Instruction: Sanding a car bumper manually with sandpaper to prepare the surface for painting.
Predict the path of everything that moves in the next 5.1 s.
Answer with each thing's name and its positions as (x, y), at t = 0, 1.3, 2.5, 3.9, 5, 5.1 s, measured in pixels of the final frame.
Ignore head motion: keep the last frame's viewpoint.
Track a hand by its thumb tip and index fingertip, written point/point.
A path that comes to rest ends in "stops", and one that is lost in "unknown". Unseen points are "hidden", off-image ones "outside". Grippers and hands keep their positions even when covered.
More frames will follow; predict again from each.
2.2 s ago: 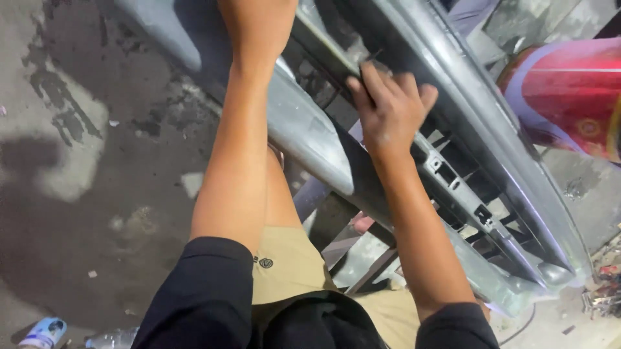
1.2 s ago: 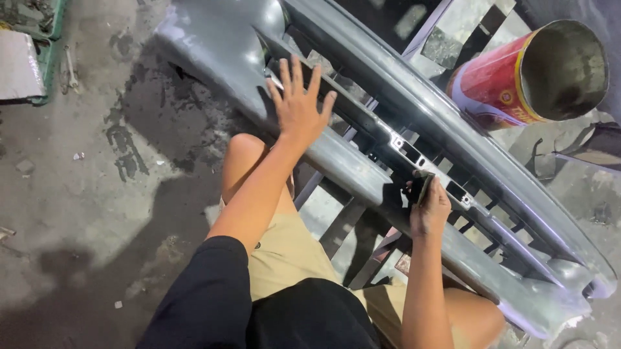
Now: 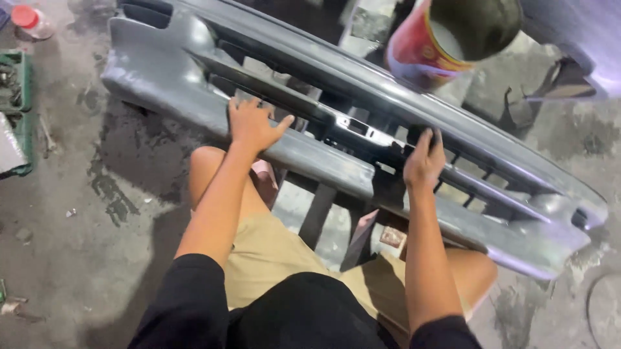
dark folded sandpaper: (419, 137) (457, 160) (260, 69) (310, 89) (251, 67) (278, 76)
gray car bumper: (340, 126) (366, 136) (298, 99) (295, 98) (285, 97) (288, 95)
left hand: (293, 116)/(271, 118) (329, 155)/(318, 140) (250, 66)/(241, 44) (249, 68)/(246, 58) (241, 55)/(239, 47) (242, 55)/(239, 46)
right hand: (431, 131)/(421, 131) (451, 160)/(454, 162) (256, 65)/(265, 62) (302, 77)/(309, 87) (249, 63)/(257, 66) (269, 72)/(278, 77)

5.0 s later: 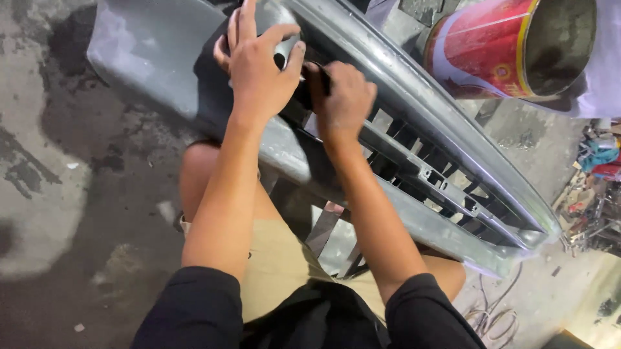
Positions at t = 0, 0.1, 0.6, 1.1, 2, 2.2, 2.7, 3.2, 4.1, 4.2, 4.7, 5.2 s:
dark folded sandpaper: (319, 80) (352, 99) (345, 95) (378, 130) (354, 118) (367, 128) (336, 91) (363, 116) (331, 88) (304, 77) (384, 135) (366, 118)
gray car bumper: (354, 126) (359, 125) (359, 127) (355, 133) (355, 137) (360, 138) (363, 136) (363, 134) (359, 138) (360, 135) (367, 139) (376, 139)
left hand: (301, 51)/(299, 37) (303, 52)/(300, 38) (294, 53)/(299, 42) (300, 49)/(298, 39) (293, 47)/(294, 39) (285, 46)/(286, 37) (296, 58)/(299, 44) (297, 65)/(299, 46) (285, 64)/(290, 32) (285, 53)/(284, 23) (292, 68)/(287, 27) (288, 77)/(283, 14)
right hand: (317, 72)/(328, 81) (341, 90)/(352, 99) (339, 87)/(350, 99) (367, 118)/(374, 126) (345, 103)/(356, 115) (357, 113)/(365, 123) (332, 80)/(343, 90) (362, 102)/(369, 113) (329, 79)/(340, 93) (305, 64)/(318, 78) (379, 119)/(387, 135) (356, 107)/(367, 121)

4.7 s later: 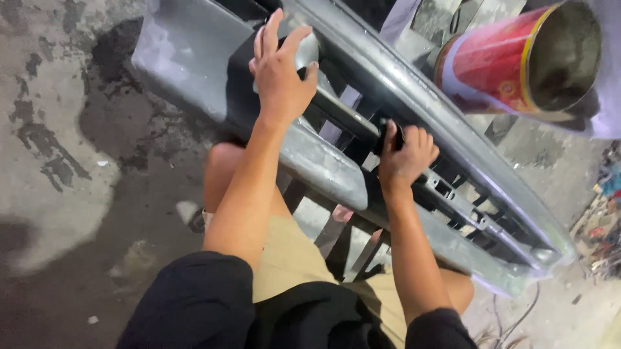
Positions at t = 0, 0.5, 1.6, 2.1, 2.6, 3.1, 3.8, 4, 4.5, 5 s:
dark folded sandpaper: (394, 136) (378, 119) (361, 120) (368, 136) (319, 96) (336, 119) (310, 88) (335, 117) (327, 101) (312, 89)
gray car bumper: (378, 139) (387, 139) (355, 130) (364, 135) (355, 134) (347, 130) (350, 127) stops
left hand: (311, 71)/(309, 33) (307, 79)/(307, 21) (299, 39)/(282, 6) (312, 46)/(289, 11) (310, 45)/(285, 10) (306, 39)/(283, 8) (305, 36)/(280, 8) (304, 36)/(280, 7) (308, 36)/(281, 6) (309, 36)/(283, 12)
right hand: (390, 121)/(397, 136) (369, 108)/(379, 122) (343, 123)/(362, 117) (371, 135)/(374, 125) (323, 120)/(316, 97) (339, 125)/(333, 106) (318, 106)/(310, 78) (333, 121)/(327, 96) (326, 111)/(319, 86) (318, 101)/(312, 73)

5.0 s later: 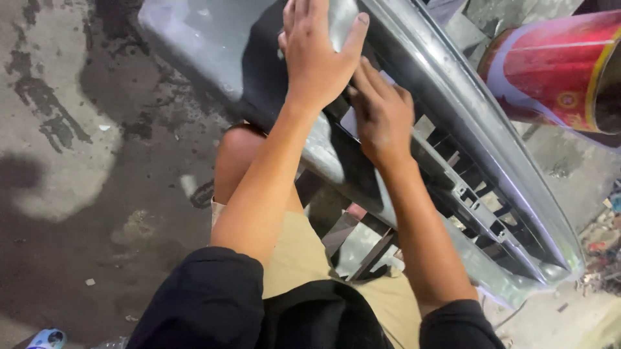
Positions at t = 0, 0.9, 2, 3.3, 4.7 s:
dark folded sandpaper: (355, 85) hidden (359, 89) (377, 87) (334, 54)
gray car bumper: (393, 136) (407, 148) (409, 138) (396, 135) (388, 135)
left hand: (363, 22)/outside (354, 15)/outside (332, 5)/outside outside outside
right hand: (359, 99)/(359, 67) (380, 121)/(386, 87) (354, 101)/(356, 67) (359, 97)/(390, 61) (333, 82)/(338, 41)

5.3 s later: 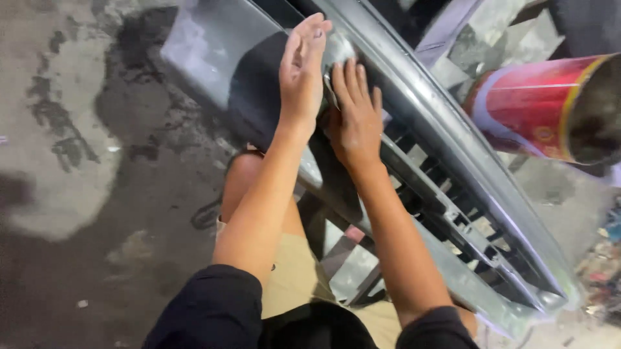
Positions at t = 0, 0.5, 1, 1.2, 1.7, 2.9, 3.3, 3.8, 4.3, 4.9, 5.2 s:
dark folded sandpaper: (331, 85) (340, 99) (337, 101) (333, 91) (335, 105) (322, 74) (376, 130) (322, 66) (325, 83) (318, 85) (323, 68)
gray car bumper: (393, 160) (409, 163) (403, 165) (396, 159) (395, 157) (386, 153) (388, 156) (389, 153) (387, 148) (376, 147) (386, 159)
left hand: (319, 41)/(321, 19) (310, 40)/(318, 22) (313, 40)/(316, 20) (308, 37)/(311, 19) (302, 37)/(308, 17) (301, 32)/(306, 13) (298, 33)/(304, 14) (298, 29)/(302, 7) (293, 28)/(298, 7) (287, 26)/(293, 6) (297, 29)/(303, 9)
right hand: (338, 113)/(339, 73) (343, 123)/(342, 80) (338, 124)/(336, 77) (340, 116)/(330, 78) (338, 128)/(336, 80) (329, 112)/(325, 65) (373, 139)/(374, 114) (315, 98)/(321, 70) (319, 105)/(316, 83) (320, 108)/(320, 81) (325, 92)/(328, 69)

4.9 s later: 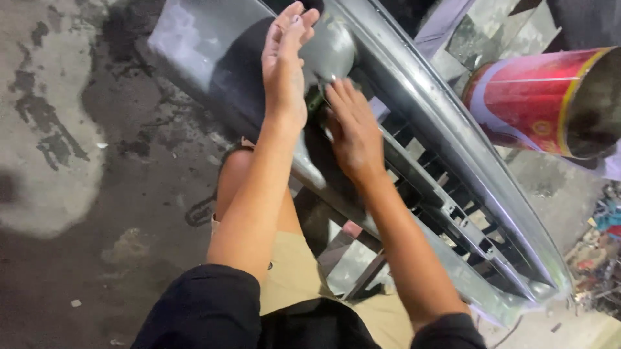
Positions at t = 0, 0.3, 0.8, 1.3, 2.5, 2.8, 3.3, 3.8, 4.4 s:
dark folded sandpaper: (329, 90) (334, 74) (391, 131) (340, 54) (324, 45) (336, 62) (324, 47) (320, 72) (315, 33)
gray car bumper: (388, 153) (397, 165) (398, 160) (401, 160) (410, 171) (415, 175) (410, 168) stops
left hand: (299, 32)/(305, 11) (309, 35)/(315, 14) (301, 33)/(309, 12) (296, 36)/(308, 14) (287, 43)/(290, 27) (284, 45)/(286, 29) (285, 46)/(290, 27) (281, 39)/(285, 23) (282, 44)/(287, 26)
right hand: (331, 114)/(331, 86) (336, 98)/(340, 75) (382, 151)/(387, 126) (328, 89)/(344, 54) (321, 75)/(329, 39) (331, 88)/(327, 54) (327, 76)/(322, 45) (325, 88)/(322, 57) (321, 59)/(319, 30)

